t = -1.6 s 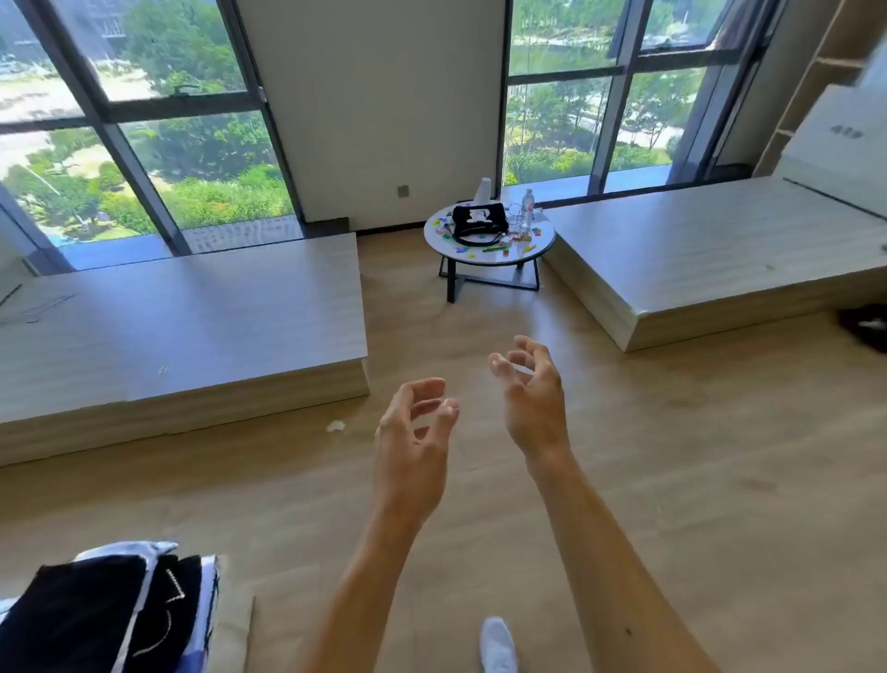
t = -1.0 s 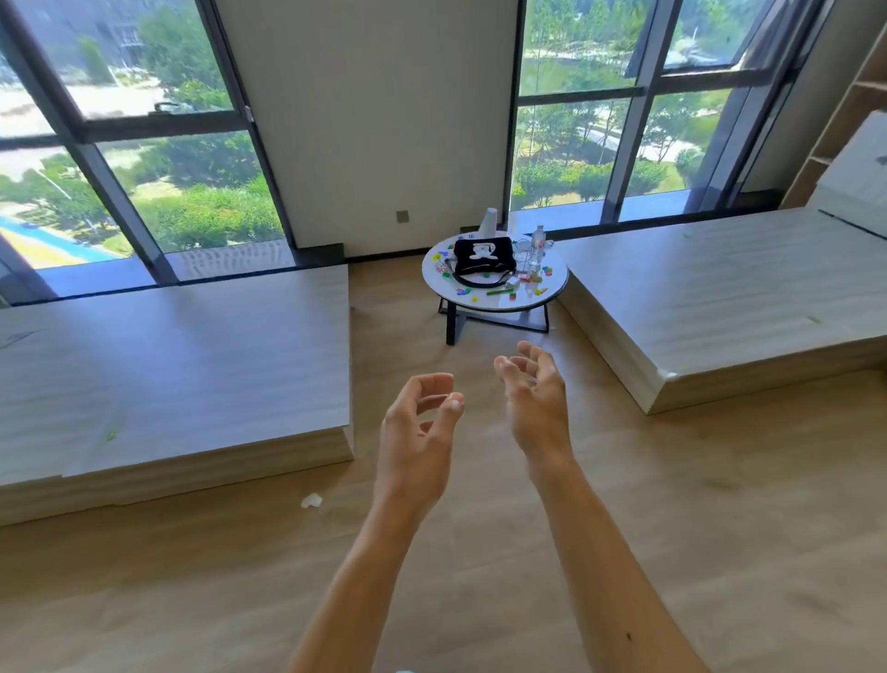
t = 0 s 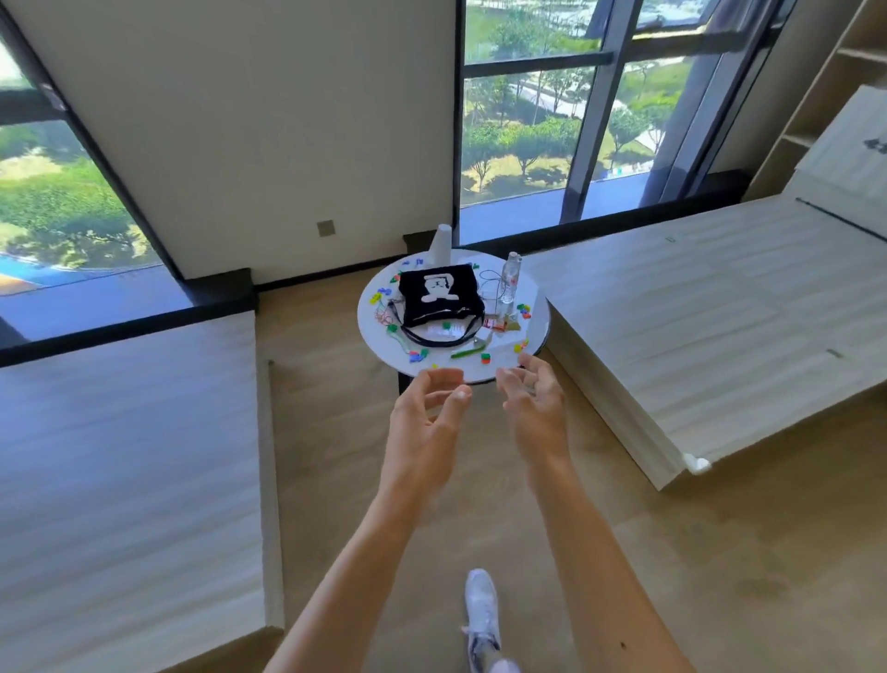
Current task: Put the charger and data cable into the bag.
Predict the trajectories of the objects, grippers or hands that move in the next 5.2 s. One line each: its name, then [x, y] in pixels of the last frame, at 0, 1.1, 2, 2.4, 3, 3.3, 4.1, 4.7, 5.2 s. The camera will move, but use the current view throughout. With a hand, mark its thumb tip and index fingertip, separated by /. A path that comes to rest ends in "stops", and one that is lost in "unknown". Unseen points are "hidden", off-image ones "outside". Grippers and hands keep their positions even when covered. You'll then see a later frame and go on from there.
white charger with data cable: [481, 340] [481, 340] [481, 340] [481, 340] [481, 340] [481, 340] [481, 340] [487, 340] [478, 317]
left hand: [466, 391]/[469, 377] [454, 230]/[454, 232] [462, 310]/[460, 307] [465, 313]/[462, 311] [447, 308]/[446, 310] [418, 315]/[417, 317] [461, 314]/[455, 309] [478, 321]/[476, 318] [481, 321]/[482, 310]
right hand: [499, 367]/[513, 355] [466, 247]/[474, 251] [470, 312]/[468, 299] [470, 313]/[469, 306] [471, 308]/[471, 306] [473, 307]/[471, 304] [471, 310]/[474, 303] [489, 314]/[495, 317] [478, 283]/[479, 295]

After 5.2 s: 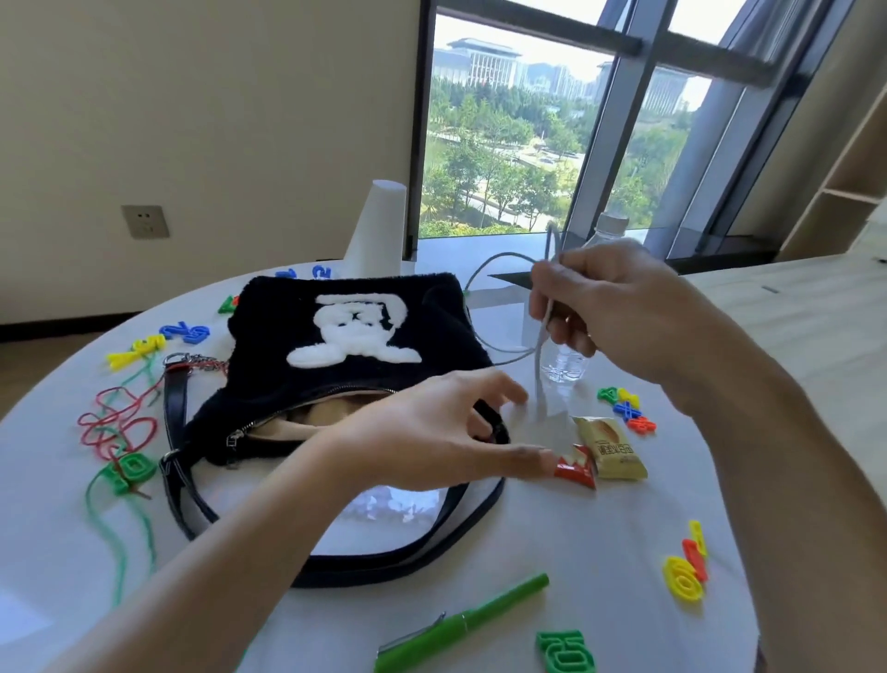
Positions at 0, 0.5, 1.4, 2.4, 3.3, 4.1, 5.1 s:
black plush bag with white bear: [349, 361] [349, 361] [349, 361] [349, 361] [349, 361] [349, 361] [318, 348]
white charger with data cable: [541, 437] [423, 319] [376, 329] [409, 359] [424, 393] [449, 341] [361, 367]
left hand: [559, 459]/[534, 399] [473, 307]/[480, 284] [428, 315]/[430, 318] [450, 401]/[481, 336] [465, 419]/[487, 391] [467, 382]/[474, 333] [294, 357]/[332, 333]
right hand: [533, 262]/[534, 321] [596, 182]/[583, 249] [575, 360]/[586, 376] [527, 235]/[526, 274] [496, 279]/[465, 285] [463, 289]/[442, 299] [343, 379]/[313, 338]

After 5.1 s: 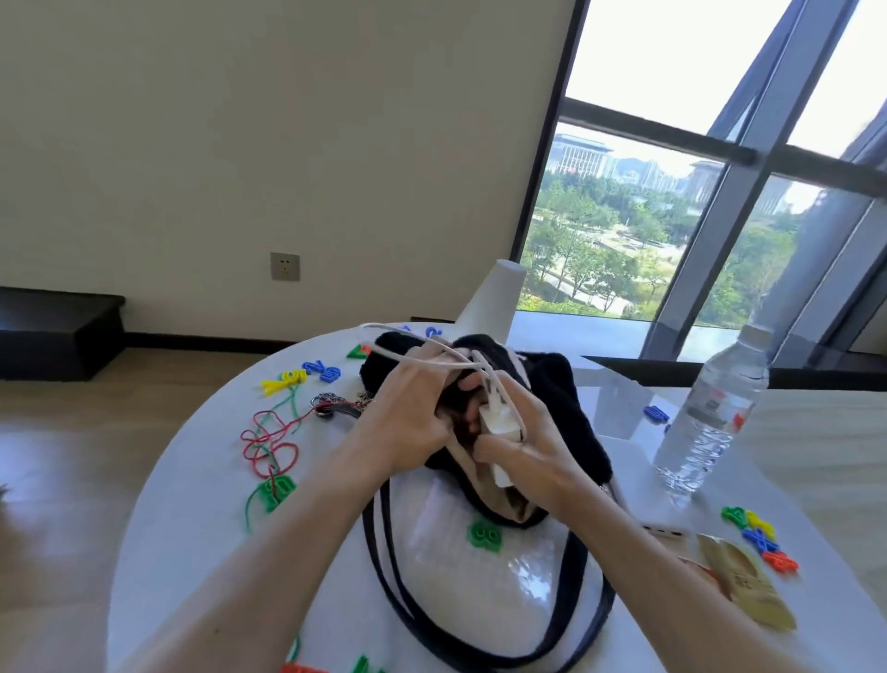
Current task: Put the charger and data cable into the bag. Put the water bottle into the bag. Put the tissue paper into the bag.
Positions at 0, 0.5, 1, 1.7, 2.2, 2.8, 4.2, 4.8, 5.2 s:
black plush bag with white bear: [485, 416] [448, 380] [456, 400] [497, 432] [498, 435] [487, 433] [457, 412] [466, 417] [461, 400]
clear water bottle: [712, 412] [712, 412] [712, 412] [712, 412] [712, 412] [734, 345] hidden hidden hidden
left hand: [440, 415]/[479, 400] [423, 382]/[469, 337] [428, 408]/[470, 353] [470, 439]/[473, 454] [447, 462]/[467, 451] [432, 440]/[449, 408] [423, 420]/[470, 394] [443, 456]/[451, 417] [463, 384]/[455, 354]

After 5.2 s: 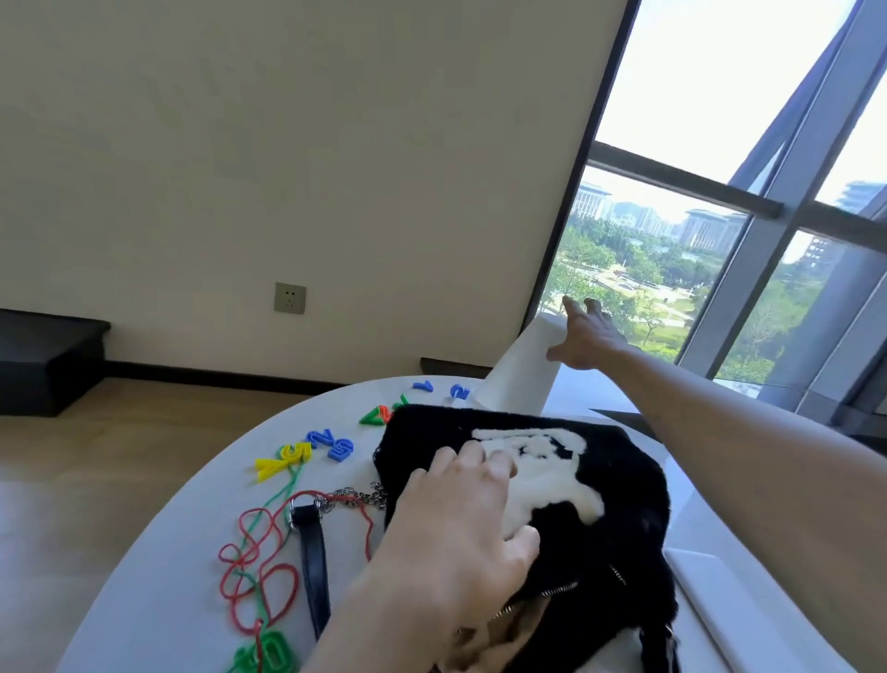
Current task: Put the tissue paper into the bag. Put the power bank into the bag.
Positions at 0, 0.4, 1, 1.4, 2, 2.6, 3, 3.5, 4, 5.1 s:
black plush bag with white bear: [527, 520] [520, 513] [537, 561] [537, 561] [537, 561] [547, 562] [519, 539] [525, 525] [531, 506] [552, 554]
white tissue paper roll: [524, 366] [521, 365] [604, 360] [770, 485] [711, 530] [825, 538] [864, 513] [726, 539] [546, 492] hidden
left hand: [537, 507]/[519, 454] [525, 478]/[508, 431] [658, 477]/[632, 399] [724, 566]/[717, 480] [749, 606]/[704, 539] [665, 592]/[664, 575] [497, 578]/[519, 572] [501, 553]/[550, 452] [539, 549]/[565, 410] [504, 570]/[533, 547]
right hand: [550, 355]/[566, 299] [529, 353]/[548, 319] [634, 283]/[671, 263] outside [775, 534]/[765, 530] [806, 513]/[815, 486] [845, 519]/[868, 466] [711, 608]/[765, 514] [579, 513]/[567, 453] [712, 543]/[724, 555]

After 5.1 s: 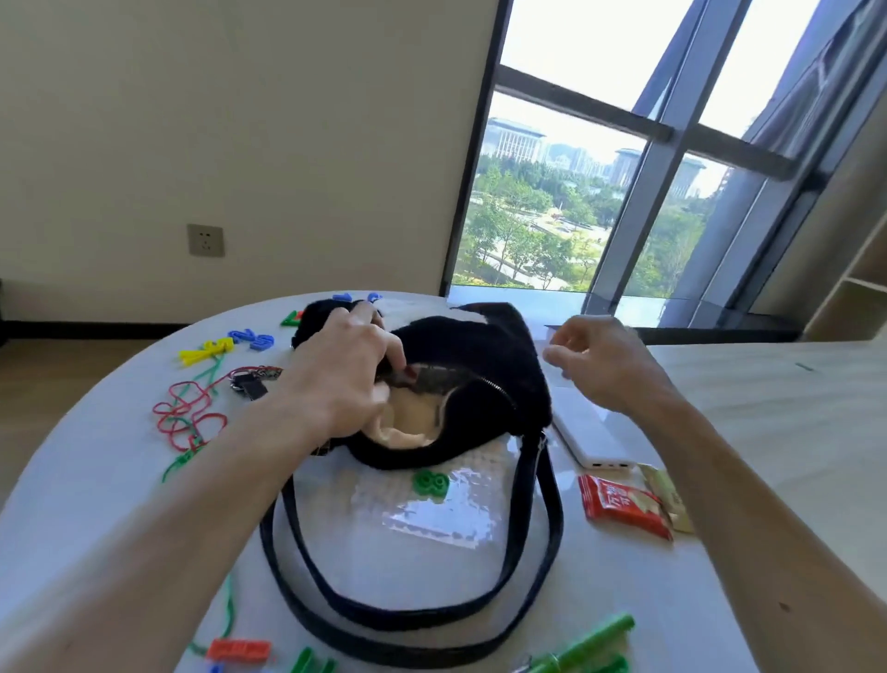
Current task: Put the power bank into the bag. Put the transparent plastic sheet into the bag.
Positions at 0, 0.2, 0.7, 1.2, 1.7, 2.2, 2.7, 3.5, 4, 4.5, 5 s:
white power bank: [588, 430] [584, 429] [619, 395] [533, 315] [399, 361] hidden hidden hidden hidden hidden hidden
transparent dotted plastic sheet: [430, 500] [430, 500] [430, 500] [430, 500] [430, 500] [430, 500] [430, 500] [437, 458] [544, 317] [415, 375] [429, 399]
green plastic number 8: [431, 483] [431, 483] [431, 483] [431, 483] [431, 483] [431, 483] [435, 491] [418, 600] stops
left hand: [386, 378]/[409, 364] [420, 358]/[426, 348] [385, 370]/[400, 377] [361, 398]/[381, 349] [358, 381]/[375, 324] [368, 416]/[393, 368] [387, 518]/[400, 495] [413, 445]/[415, 465] [358, 406]/[372, 408] [358, 388]/[386, 340] [385, 381]/[403, 343]
right hand: [540, 348]/[549, 356] [559, 425]/[597, 422] [601, 374]/[615, 395] [527, 307]/[529, 285] [441, 370]/[427, 354] [436, 410]/[416, 413] [438, 504]/[445, 489] [442, 534]/[433, 442] [571, 337]/[577, 306] [481, 393]/[461, 386] [425, 386]/[410, 379]

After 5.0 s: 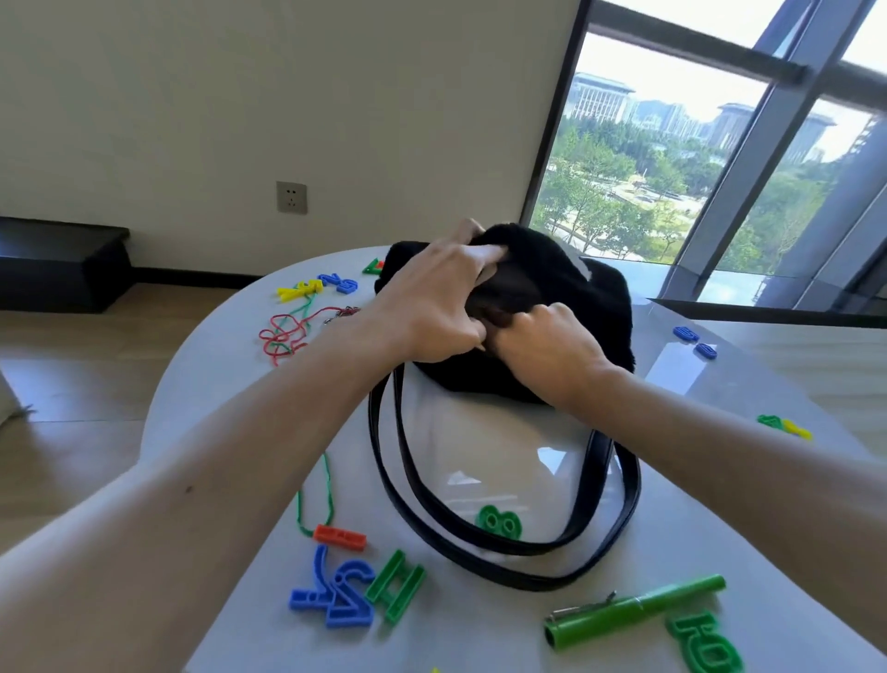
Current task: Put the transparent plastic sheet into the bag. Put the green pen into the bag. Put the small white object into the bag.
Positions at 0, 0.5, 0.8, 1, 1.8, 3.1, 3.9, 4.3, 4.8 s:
black plush bag with white bear: [502, 308] [513, 338] [517, 335] [517, 335] [498, 325] [493, 327] [454, 277] [455, 291] [494, 306]
green pen: [633, 611] [633, 611] [633, 611] [620, 596] [597, 298] hidden hidden hidden hidden
small white oblong object with loop: hidden hidden hidden hidden hidden hidden [460, 254] [460, 254] [505, 169]
left hand: [472, 319]/[490, 284] [482, 375]/[507, 358] [491, 415]/[500, 409] [493, 410]/[497, 402] [442, 339]/[453, 325] [444, 343]/[434, 345] [433, 283]/[424, 273] [429, 291]/[418, 280] [454, 353]/[439, 323]
right hand: [508, 332]/[492, 325] [620, 560]/[611, 521] [606, 621]/[603, 562] [588, 612]/[576, 561] [600, 305]/[600, 286] [469, 227]/[479, 216] [456, 264]/[465, 248] [460, 265]/[459, 250] [483, 168]/[501, 147]

